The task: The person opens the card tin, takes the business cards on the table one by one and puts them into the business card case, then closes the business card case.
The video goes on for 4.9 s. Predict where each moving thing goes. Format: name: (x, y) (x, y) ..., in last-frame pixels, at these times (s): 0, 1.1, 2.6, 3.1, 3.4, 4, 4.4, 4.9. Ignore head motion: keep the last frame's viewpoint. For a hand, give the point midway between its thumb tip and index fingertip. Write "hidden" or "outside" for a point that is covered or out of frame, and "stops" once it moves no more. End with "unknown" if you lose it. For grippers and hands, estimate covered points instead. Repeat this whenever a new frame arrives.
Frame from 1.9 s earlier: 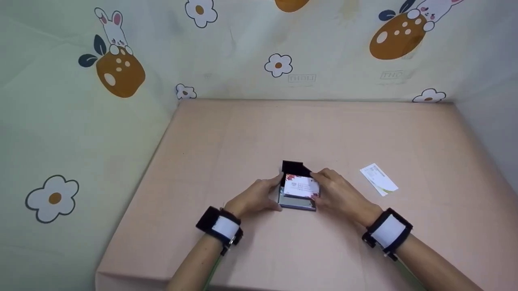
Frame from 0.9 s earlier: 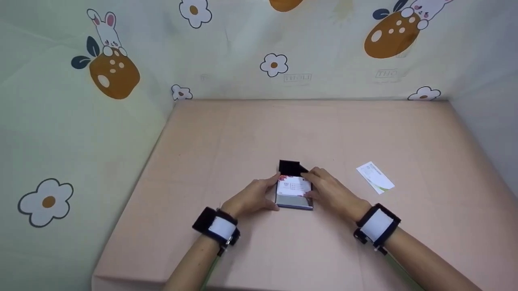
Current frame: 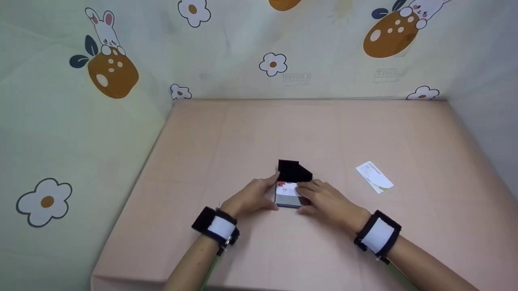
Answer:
right hand: (293, 202) (305, 197) (365, 186) (374, 185) (376, 187) (374, 185) stops

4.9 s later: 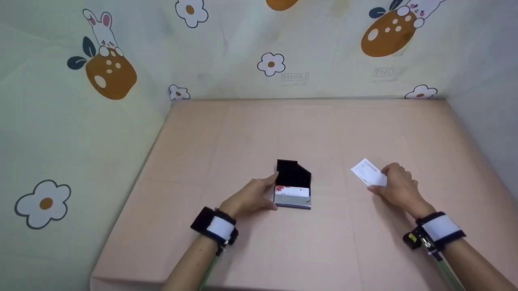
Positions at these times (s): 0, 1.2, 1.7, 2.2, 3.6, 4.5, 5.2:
white business card with green accent: (370, 174) (364, 176) (358, 176) (350, 178) (320, 184) (295, 185) (293, 186)
right hand: (373, 182) (372, 187) (366, 187) (358, 189) (328, 189) (302, 189) (297, 193)

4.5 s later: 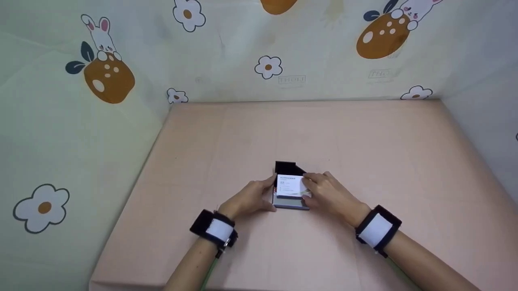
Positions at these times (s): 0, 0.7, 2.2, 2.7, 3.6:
right hand: (300, 190) (296, 194) (293, 202) (293, 206) (298, 185)

